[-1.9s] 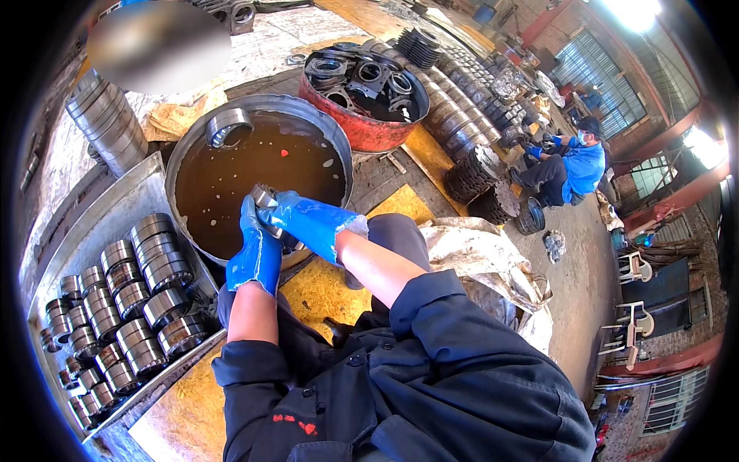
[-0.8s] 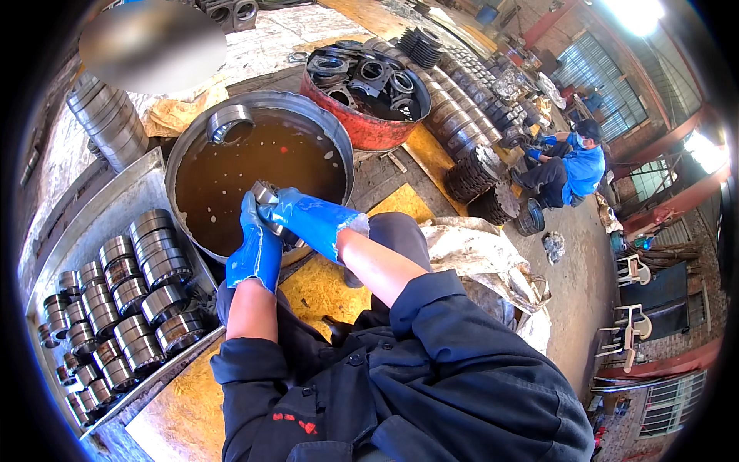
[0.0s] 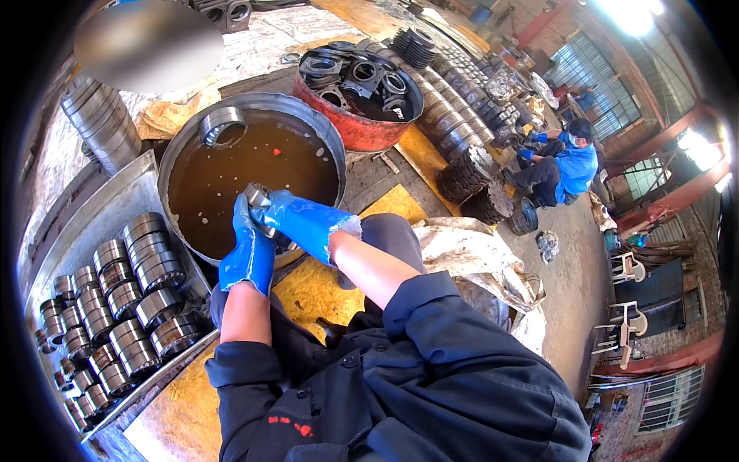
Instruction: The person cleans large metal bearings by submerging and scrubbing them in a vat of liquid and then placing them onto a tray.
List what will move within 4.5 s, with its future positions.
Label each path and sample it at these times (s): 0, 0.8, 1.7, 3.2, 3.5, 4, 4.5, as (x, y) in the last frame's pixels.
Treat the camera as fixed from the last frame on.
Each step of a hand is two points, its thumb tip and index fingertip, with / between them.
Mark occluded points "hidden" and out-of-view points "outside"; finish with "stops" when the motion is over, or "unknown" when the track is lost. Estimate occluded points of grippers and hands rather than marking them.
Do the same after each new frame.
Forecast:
shiny steel bearing: (260, 207) (261, 208) (281, 194) (175, 219) (161, 292) (180, 287) (181, 297)
left hand: (238, 193)/(255, 188) (239, 194)/(258, 190) (267, 179)/(284, 174) (159, 236)/(177, 218) (146, 301)/(155, 277) (156, 298)/(165, 275) (180, 303)/(162, 298)
right hand: (255, 211)/(254, 212) (258, 214)/(257, 213) (267, 204)/(263, 206) (230, 192)/(238, 200) (186, 257)/(197, 259) (179, 285)/(193, 282) (180, 289)/(195, 288)

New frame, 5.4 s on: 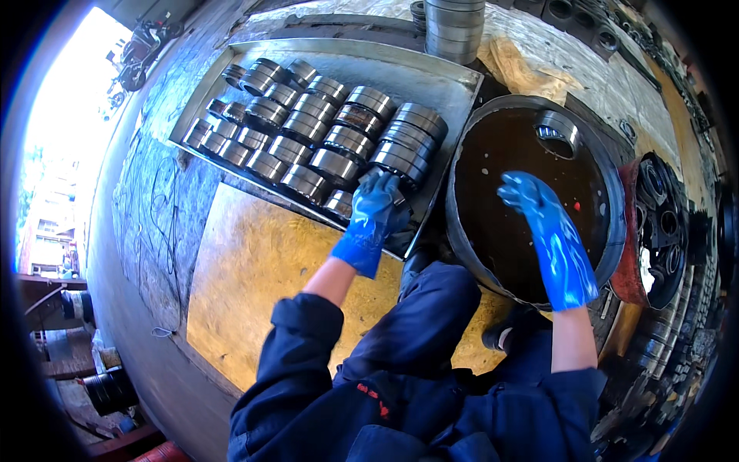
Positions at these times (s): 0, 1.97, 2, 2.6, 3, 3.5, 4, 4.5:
shiny steel bearing: (385, 196) (365, 188) stops
large steel roller bearing: (558, 134) (558, 134) (558, 134) (558, 134) (558, 134) (547, 135) (533, 163) (517, 205)
left hand: (402, 207)/(395, 177) (382, 163)/(370, 152) (396, 158)/(383, 150) (547, 210)/(548, 213) (484, 129)/(488, 137) (478, 127)/(485, 140) (483, 132)/(485, 143) (527, 192)/(506, 181)
right hand: (496, 169)/(486, 173) (516, 240)/(515, 231) (516, 240)/(514, 230) (545, 216)/(527, 209) (575, 151)/(559, 156) (563, 134)/(556, 135) (527, 174)/(521, 150) (507, 238)/(510, 223)

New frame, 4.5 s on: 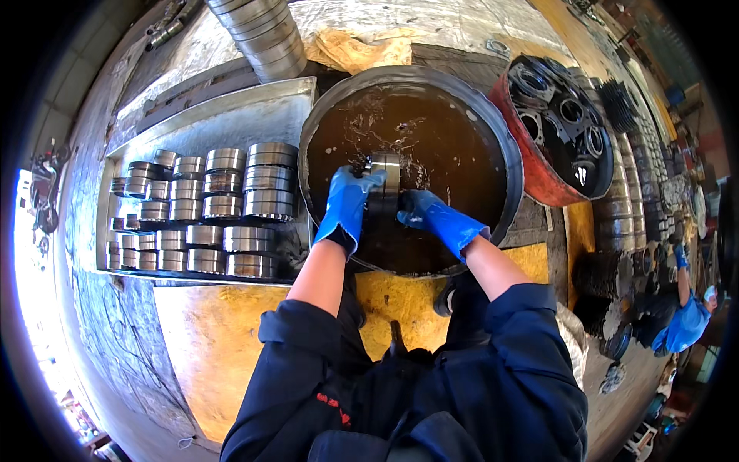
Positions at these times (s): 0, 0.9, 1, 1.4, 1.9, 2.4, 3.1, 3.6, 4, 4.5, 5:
large steel roller bearing: (382, 185) (382, 202) (375, 199) (359, 189) (376, 188) (371, 187) stops
left hand: (381, 170)/(363, 168) (383, 226)/(360, 184) (378, 215)/(349, 189) (363, 188)/(345, 180) (388, 188)/(374, 181) (383, 185)/(367, 178) (375, 184)/(357, 178) (378, 184)/(365, 178) (385, 186)/(368, 178) (376, 183)/(358, 175) (382, 183)/(364, 178)
right hand: (396, 216)/(395, 200) (407, 247)/(404, 241) (390, 247)/(389, 241) (346, 221)/(344, 216) (352, 220)/(347, 218) (353, 223)/(348, 223) (353, 222)/(350, 219) (348, 216)/(344, 210) (354, 226)/(347, 224) (354, 223)/(347, 222) (351, 219)/(346, 215)

